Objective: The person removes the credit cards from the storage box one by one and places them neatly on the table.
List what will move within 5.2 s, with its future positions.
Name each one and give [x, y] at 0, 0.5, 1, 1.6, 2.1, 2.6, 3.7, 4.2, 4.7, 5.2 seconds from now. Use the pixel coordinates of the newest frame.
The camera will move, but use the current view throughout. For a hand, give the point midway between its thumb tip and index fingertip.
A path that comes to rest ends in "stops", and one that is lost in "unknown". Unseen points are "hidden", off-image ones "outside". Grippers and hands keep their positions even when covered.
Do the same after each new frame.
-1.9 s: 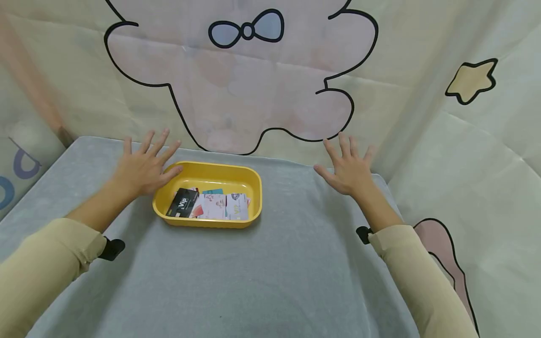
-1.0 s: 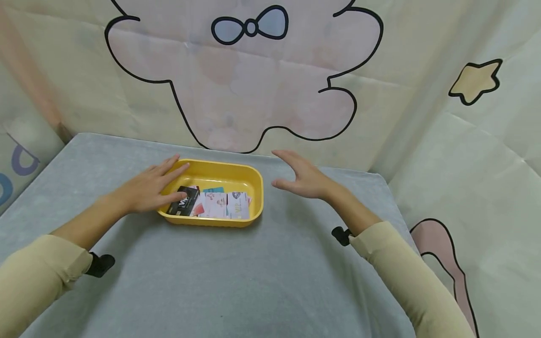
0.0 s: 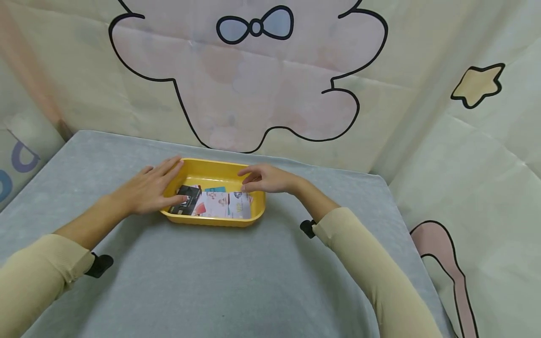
right hand: [242, 183] [235, 181] [230, 185] [230, 190] [228, 193] [230, 192] [232, 200] [232, 197] [234, 197] [238, 195]

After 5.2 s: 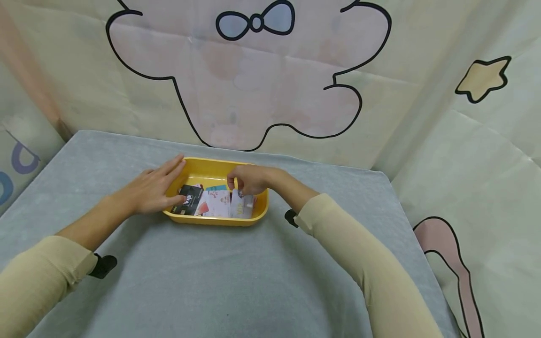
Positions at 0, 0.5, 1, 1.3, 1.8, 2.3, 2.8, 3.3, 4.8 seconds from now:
pale lavender-white card: [242, 204] [245, 199] [261, 177] [277, 168] [297, 167] [296, 174] [291, 173] stops
right hand: [240, 194] [244, 183] [268, 164] [287, 158] [311, 160] [309, 169] [303, 168] [304, 169] [293, 157]

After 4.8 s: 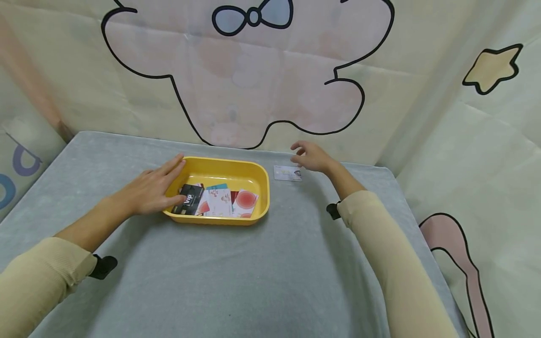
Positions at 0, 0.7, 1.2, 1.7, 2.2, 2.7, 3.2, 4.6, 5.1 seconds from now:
right hand: [294, 154] [245, 163] [236, 180] [236, 184] [236, 186] [235, 190] [234, 193] [236, 192] [239, 193]

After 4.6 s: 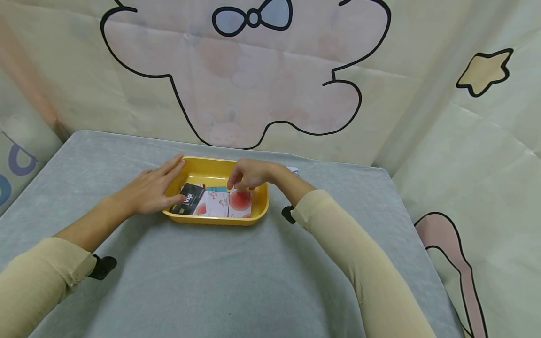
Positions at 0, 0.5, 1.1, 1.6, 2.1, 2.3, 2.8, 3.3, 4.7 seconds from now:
white card with red circles: [240, 203] [241, 203] [249, 186] [265, 161] [288, 149] [295, 152] [308, 162] [317, 173] [315, 174]
right hand: [235, 192] [239, 192] [252, 171] [277, 148] [303, 141] [309, 144] [321, 156] [332, 168] [330, 171]

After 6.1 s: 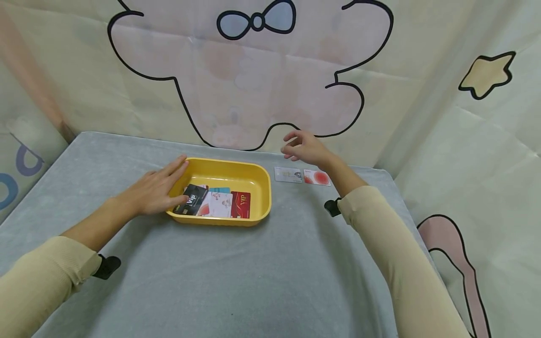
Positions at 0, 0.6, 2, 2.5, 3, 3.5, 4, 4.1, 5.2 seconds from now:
red VIP card: [241, 205] [241, 205] [241, 205] [240, 205] [241, 206] [242, 204] [244, 204] [245, 204] [261, 187]
right hand: [285, 145] [259, 163] [240, 189] [237, 192] [238, 192] [238, 189] [242, 195] [242, 195] [268, 174]

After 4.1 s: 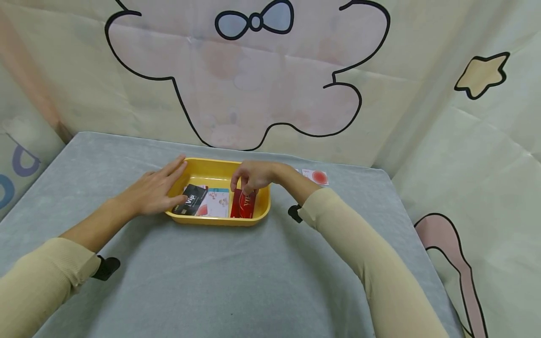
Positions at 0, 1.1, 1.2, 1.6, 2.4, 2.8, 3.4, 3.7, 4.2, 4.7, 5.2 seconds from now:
red VIP card: [243, 204] [260, 187] [263, 181] [279, 170] [292, 183] [292, 189] stops
right hand: [241, 195] [266, 173] [272, 170] [291, 161] [305, 176] [306, 183] [303, 187] [302, 187] [304, 183] [284, 159] [248, 168]

